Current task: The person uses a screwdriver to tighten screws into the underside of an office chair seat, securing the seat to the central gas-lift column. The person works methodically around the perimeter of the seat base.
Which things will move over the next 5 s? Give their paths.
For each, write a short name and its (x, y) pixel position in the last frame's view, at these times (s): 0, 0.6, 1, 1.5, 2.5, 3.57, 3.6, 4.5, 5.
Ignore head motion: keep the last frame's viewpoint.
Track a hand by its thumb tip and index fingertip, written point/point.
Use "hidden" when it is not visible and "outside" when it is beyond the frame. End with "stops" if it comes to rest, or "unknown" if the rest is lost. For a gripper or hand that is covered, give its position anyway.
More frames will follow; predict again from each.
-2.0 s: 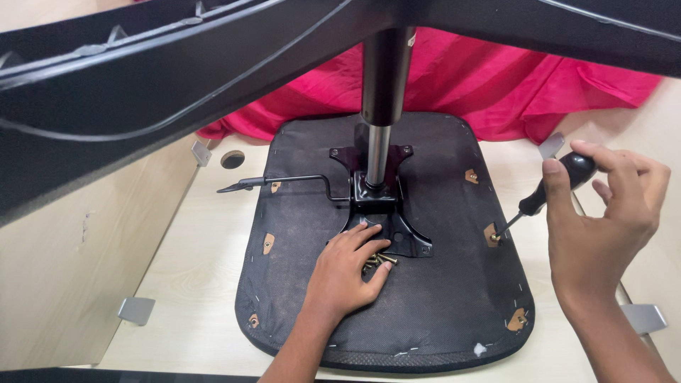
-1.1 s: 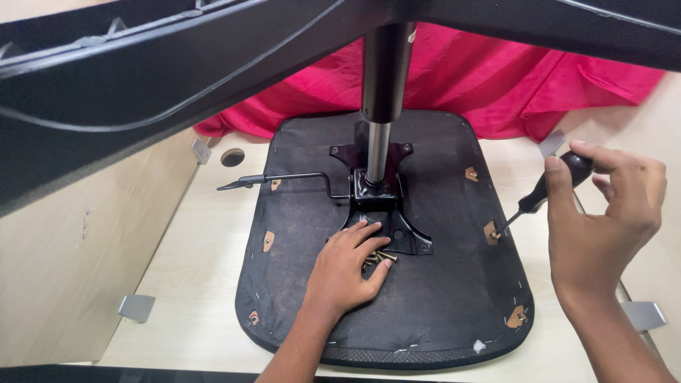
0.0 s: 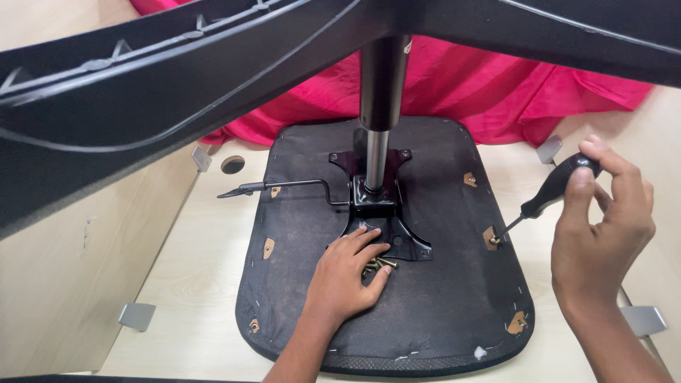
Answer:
right hand: (573, 165)/(584, 144) (557, 170)/(572, 151) (559, 170)/(574, 155) (572, 163)/(579, 146) (584, 173)/(586, 149) (560, 169)/(577, 152) (563, 167)/(576, 151) (567, 169)/(578, 150) (574, 173)/(589, 145)

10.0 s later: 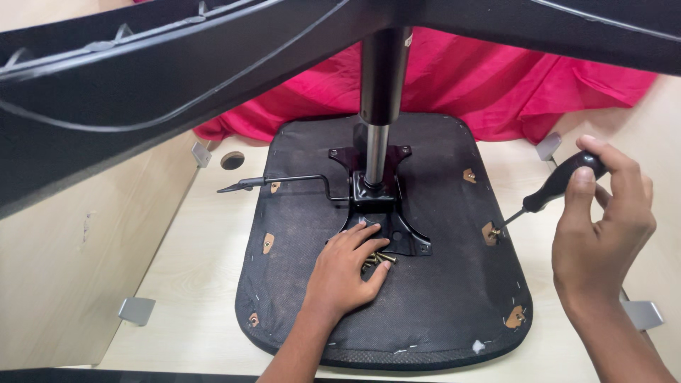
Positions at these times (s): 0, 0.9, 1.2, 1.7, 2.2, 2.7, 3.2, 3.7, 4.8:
right hand: (575, 170)/(583, 142) (568, 169)/(582, 138) (553, 160)/(576, 143) (558, 159)/(568, 129) (569, 162)/(577, 132) (571, 167)/(591, 128) (578, 169)/(587, 134) (573, 163)/(576, 141) (553, 164)/(573, 137)

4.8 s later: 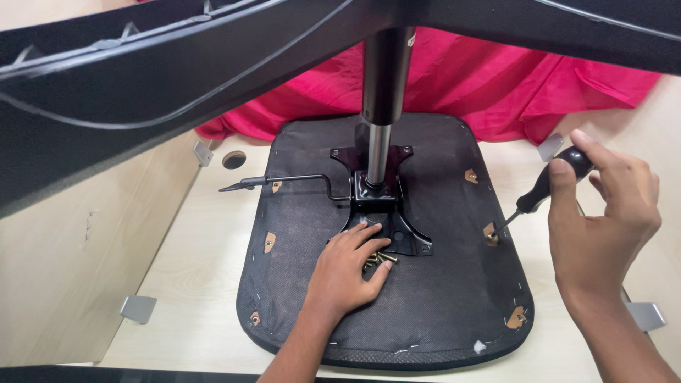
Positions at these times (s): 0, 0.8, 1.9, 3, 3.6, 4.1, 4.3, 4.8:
black-handled screwdriver: (535, 195) (544, 198) (519, 248) (429, 260) (422, 263) (430, 248) (449, 242) (465, 176)
left hand: (387, 265)/(385, 242) (388, 264)/(385, 242) (389, 264)/(386, 242) (395, 269)/(385, 233) (387, 270)/(386, 252) (391, 270)/(388, 260) (390, 272)/(392, 247) (393, 270)/(394, 249)
right hand: (554, 164)/(575, 137) (547, 173)/(579, 141) (483, 236)/(505, 217) (395, 259)/(390, 232) (390, 265)/(385, 236) (401, 247)/(399, 213) (411, 210)/(417, 188) (452, 156)/(477, 115)

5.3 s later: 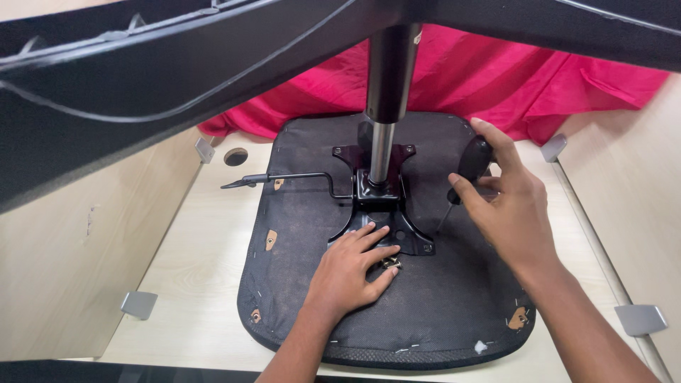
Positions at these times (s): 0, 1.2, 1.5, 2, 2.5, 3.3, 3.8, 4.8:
black-handled screwdriver: (461, 184) (517, 173) (516, 164) (508, 139) (505, 129) stops
right hand: (455, 179)/(479, 122) (516, 166)/(542, 159) (519, 155)/(543, 140) (507, 112)/(532, 96) (506, 96)/(528, 74) (526, 90)/(534, 68) (524, 93)/(529, 78) (535, 94)/(538, 77)

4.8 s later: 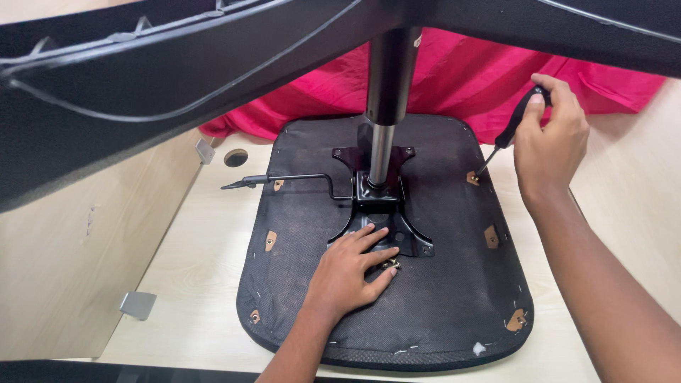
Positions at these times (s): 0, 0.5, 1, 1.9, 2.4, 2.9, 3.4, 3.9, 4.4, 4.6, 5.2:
right hand: (535, 97)/(537, 80) (533, 94)/(537, 81) (525, 102)/(538, 89) (531, 101)/(542, 79) (537, 100)/(538, 74) (539, 101)/(541, 83) (527, 105)/(541, 88) (529, 105)/(541, 89) (536, 104)/(555, 71) (525, 104)/(537, 93) (536, 98)/(543, 84)

